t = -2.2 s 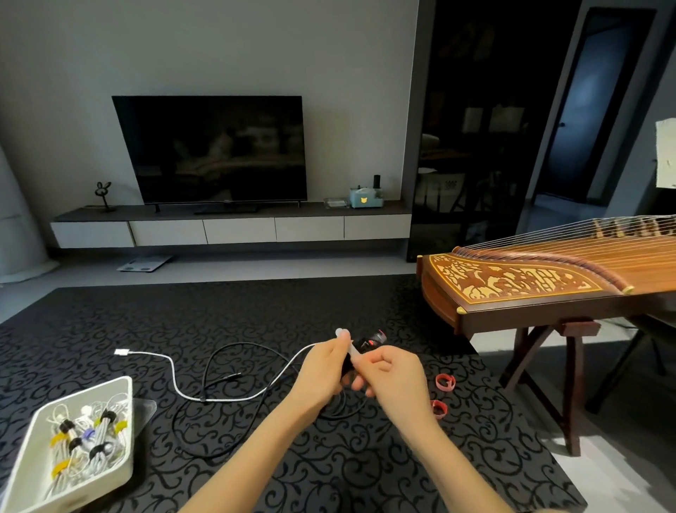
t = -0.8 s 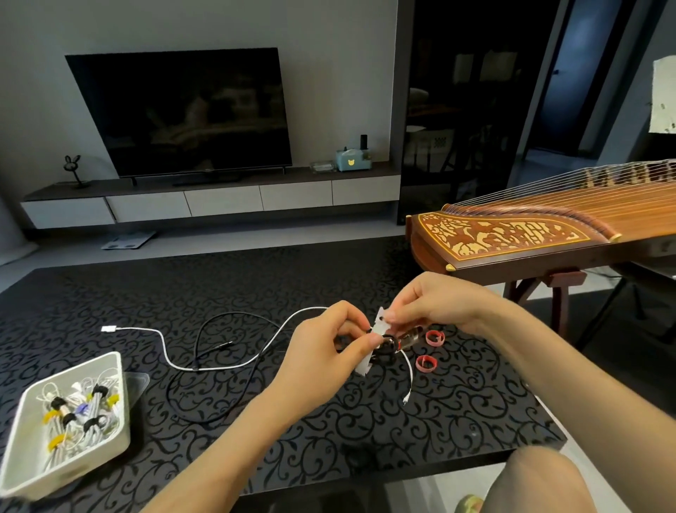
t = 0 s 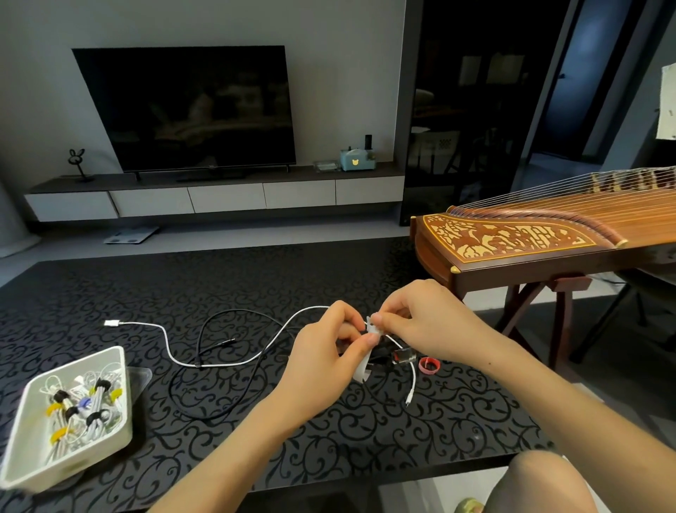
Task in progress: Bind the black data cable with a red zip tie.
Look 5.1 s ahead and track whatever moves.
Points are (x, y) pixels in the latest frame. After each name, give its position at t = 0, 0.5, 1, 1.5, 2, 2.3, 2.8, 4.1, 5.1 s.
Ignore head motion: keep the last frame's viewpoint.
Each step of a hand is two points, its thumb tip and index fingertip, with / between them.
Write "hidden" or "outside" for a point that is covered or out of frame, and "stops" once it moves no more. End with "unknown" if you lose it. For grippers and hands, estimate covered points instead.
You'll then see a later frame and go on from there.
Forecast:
bundled black cable with white strap and red tie: (370, 358) (370, 360) (381, 358) (385, 350) (381, 319) (366, 339) (373, 351) (372, 354) (368, 337)
left hand: (375, 334)/(364, 332) (373, 331)/(359, 337) (372, 338)/(360, 375) (377, 331)/(381, 343) (371, 304)/(377, 320) (369, 323)/(370, 333) (363, 349)/(361, 346) (378, 352)/(380, 348) (363, 336)/(363, 349)
right hand: (366, 310)/(370, 331) (369, 317)/(369, 339) (376, 272)/(375, 284) (373, 274)/(372, 283) (402, 290)/(399, 297) (386, 329)/(386, 335) (368, 393)/(362, 397) (375, 350)/(366, 316) (371, 345)/(365, 360)

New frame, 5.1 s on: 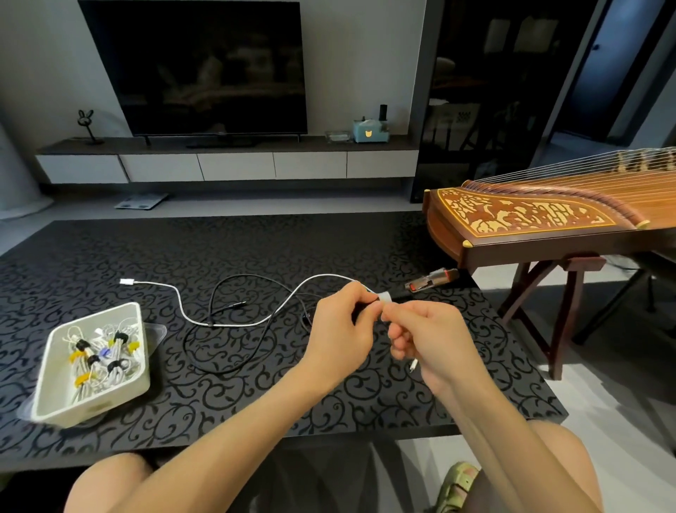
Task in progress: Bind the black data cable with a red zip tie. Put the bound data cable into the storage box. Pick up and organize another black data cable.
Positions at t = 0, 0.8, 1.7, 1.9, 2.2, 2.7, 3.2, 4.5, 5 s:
bundled black cable with white strap and red tie: (380, 299) (384, 285) (376, 303) (371, 305) (302, 312) (23, 344) (55, 316) (83, 302) (83, 302)
long black data cable: (241, 322) (241, 322) (241, 322) (241, 322) (241, 322) (241, 322) (241, 322) (300, 126) (282, 77)
white data cable: (277, 310) (277, 310) (277, 310) (277, 310) (277, 310) (277, 310) (277, 310) (274, 208) (256, 269)
left hand: (375, 299)/(374, 311) (390, 280)/(377, 297) (371, 291)/(380, 325) (371, 309)/(369, 329) (324, 313)/(326, 336) (108, 348)/(97, 373) (136, 336)/(126, 338) (228, 240)/(224, 245) (292, 182)/(311, 194)
right hand: (383, 307)/(377, 320) (399, 307)/(372, 301) (393, 286)/(409, 303) (388, 292)/(404, 309) (357, 295)/(343, 321) (268, 340)/(262, 352) (277, 343)/(270, 356) (332, 57)/(322, 75) outside/(323, 6)

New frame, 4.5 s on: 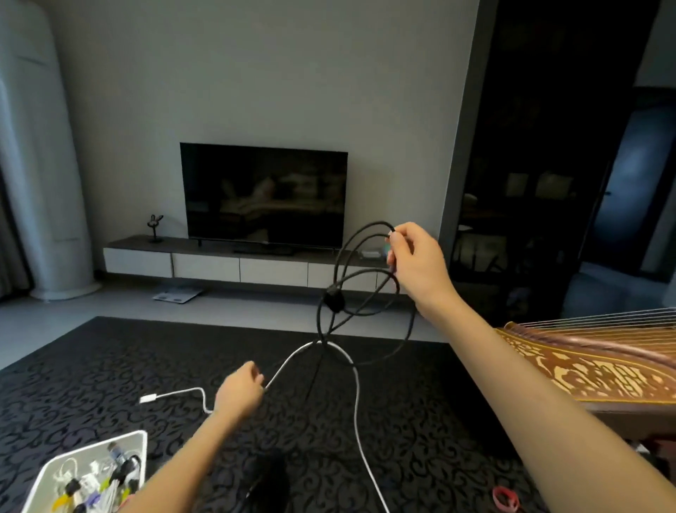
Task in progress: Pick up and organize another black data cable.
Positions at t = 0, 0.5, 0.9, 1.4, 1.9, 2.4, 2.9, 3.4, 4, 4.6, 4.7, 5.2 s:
long black data cable: (361, 291) (352, 253) (411, 272) (353, 319) (330, 342) (377, 285) (393, 326) (390, 344) (364, 298) (343, 322) (341, 304) (323, 295)
white data cable: (313, 344) (293, 436) (293, 399) (293, 380) (297, 422) (264, 382) (282, 457) stops
left hand: (261, 375)/(256, 380) (344, 336)/(362, 350) (279, 315)/(292, 331) (345, 306)/(342, 321) (320, 394)/(326, 355) (252, 446)/(253, 446) (260, 438)/(257, 404) (338, 371)/(348, 387) (321, 345)/(336, 365) (306, 323)/(317, 331) (307, 311)/(320, 317) (267, 302)/(290, 313)
right hand: (394, 232)/(384, 244) (406, 191)/(392, 197) (454, 229)/(437, 236) (347, 329)/(372, 287) (337, 330)/(330, 349) (414, 270)/(395, 280) (413, 285)/(393, 293) (411, 293)/(387, 294) (386, 307)/(368, 318) (345, 362)/(348, 341) (358, 334)/(344, 345) (366, 336)/(348, 350)

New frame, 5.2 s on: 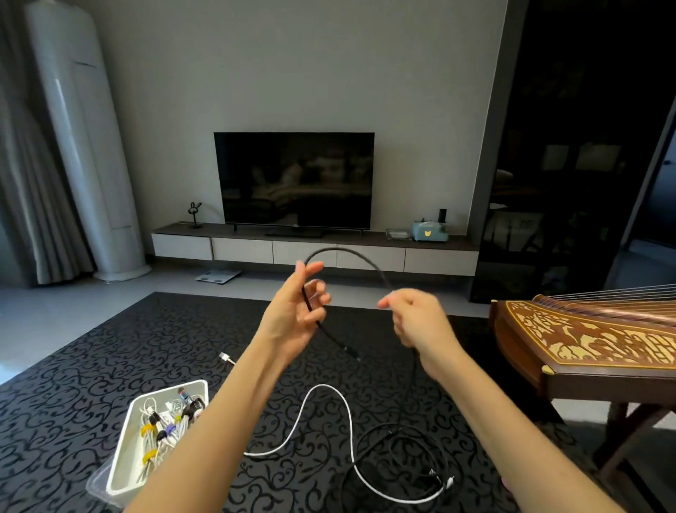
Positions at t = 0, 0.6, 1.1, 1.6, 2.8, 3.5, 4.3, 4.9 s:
long black data cable: (354, 254) (340, 317) (320, 326) (305, 356) (354, 325) (288, 235) (337, 321) (350, 325)
left hand: (306, 263)/(326, 273) (309, 271)/(345, 276) (313, 251)/(310, 277) (352, 262)/(338, 297) (381, 290)/(386, 316) (300, 235)/(274, 238) (351, 258)/(335, 301) (363, 250)/(379, 280)
right hand: (392, 294)/(376, 304) (337, 354)/(338, 380) (348, 398)/(341, 396) (371, 327)/(362, 341) (370, 263)/(361, 272) (387, 358)/(376, 371) (355, 247)/(351, 261) (360, 235)/(348, 243)

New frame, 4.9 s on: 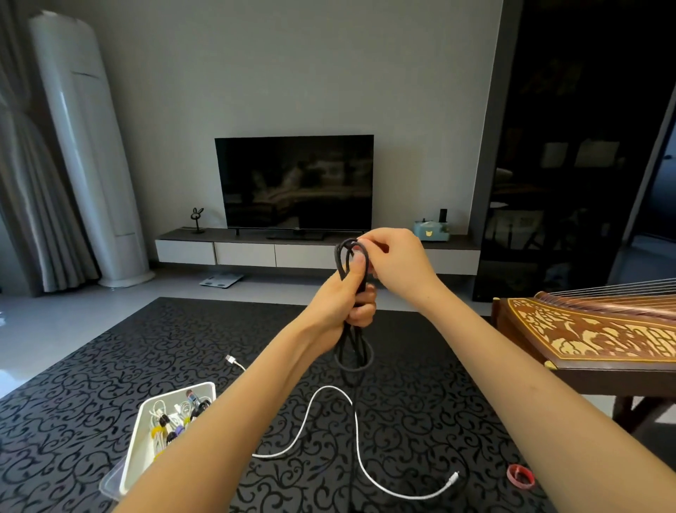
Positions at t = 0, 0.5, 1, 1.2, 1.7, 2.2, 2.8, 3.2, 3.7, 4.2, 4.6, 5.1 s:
long black data cable: (354, 323) (320, 278) (286, 322) (320, 333) (342, 332) (341, 302) (294, 240) (323, 336) (354, 340) (362, 328) (362, 316) (362, 318)
left hand: (364, 249)/(380, 278) (297, 216)/(313, 243) (338, 250)/(325, 292) (346, 261)/(355, 313) (360, 321)/(364, 321) (344, 271)/(349, 273) (308, 243)/(295, 248) (358, 271)/(362, 312) (366, 334)/(367, 326) (371, 310)/(371, 306) (369, 294)/(366, 290) (366, 304)/(365, 295)
right hand: (362, 235)/(350, 243) (339, 376)/(333, 395) (357, 325)/(346, 340) (352, 274)/(347, 294) (352, 257)/(360, 268) (369, 280)/(350, 287) (387, 357)/(376, 362) (368, 268)/(362, 282) (383, 266)/(383, 273) (371, 271)/(371, 285) (382, 293)/(366, 303) (385, 328)/(365, 336)

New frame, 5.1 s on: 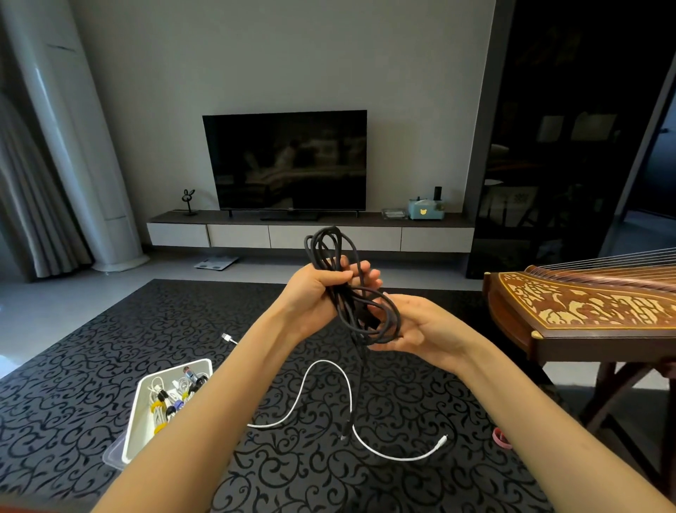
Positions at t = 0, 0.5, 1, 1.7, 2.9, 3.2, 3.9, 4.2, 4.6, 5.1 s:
long black data cable: (351, 291) (333, 284) (304, 299) (346, 350) (367, 369) (368, 368) (364, 397) (368, 400) (369, 388) (374, 397)
left hand: (355, 277)/(353, 267) (329, 256)/(331, 257) (311, 275)/(308, 272) (394, 347)/(394, 338) (394, 348)/(405, 340) (391, 350)/(394, 351) (395, 351)/(396, 356) (411, 357)/(399, 359) (416, 379)/(401, 355) (407, 396)/(402, 378)
right hand: (373, 299)/(355, 308) (373, 336)/(371, 338) (391, 359)/(384, 368) (376, 341)/(379, 314) (398, 349)/(405, 317) (397, 335)/(388, 356) (398, 368)/(402, 370) (422, 373)/(412, 361) (426, 351)/(411, 368) (414, 398)/(413, 390)

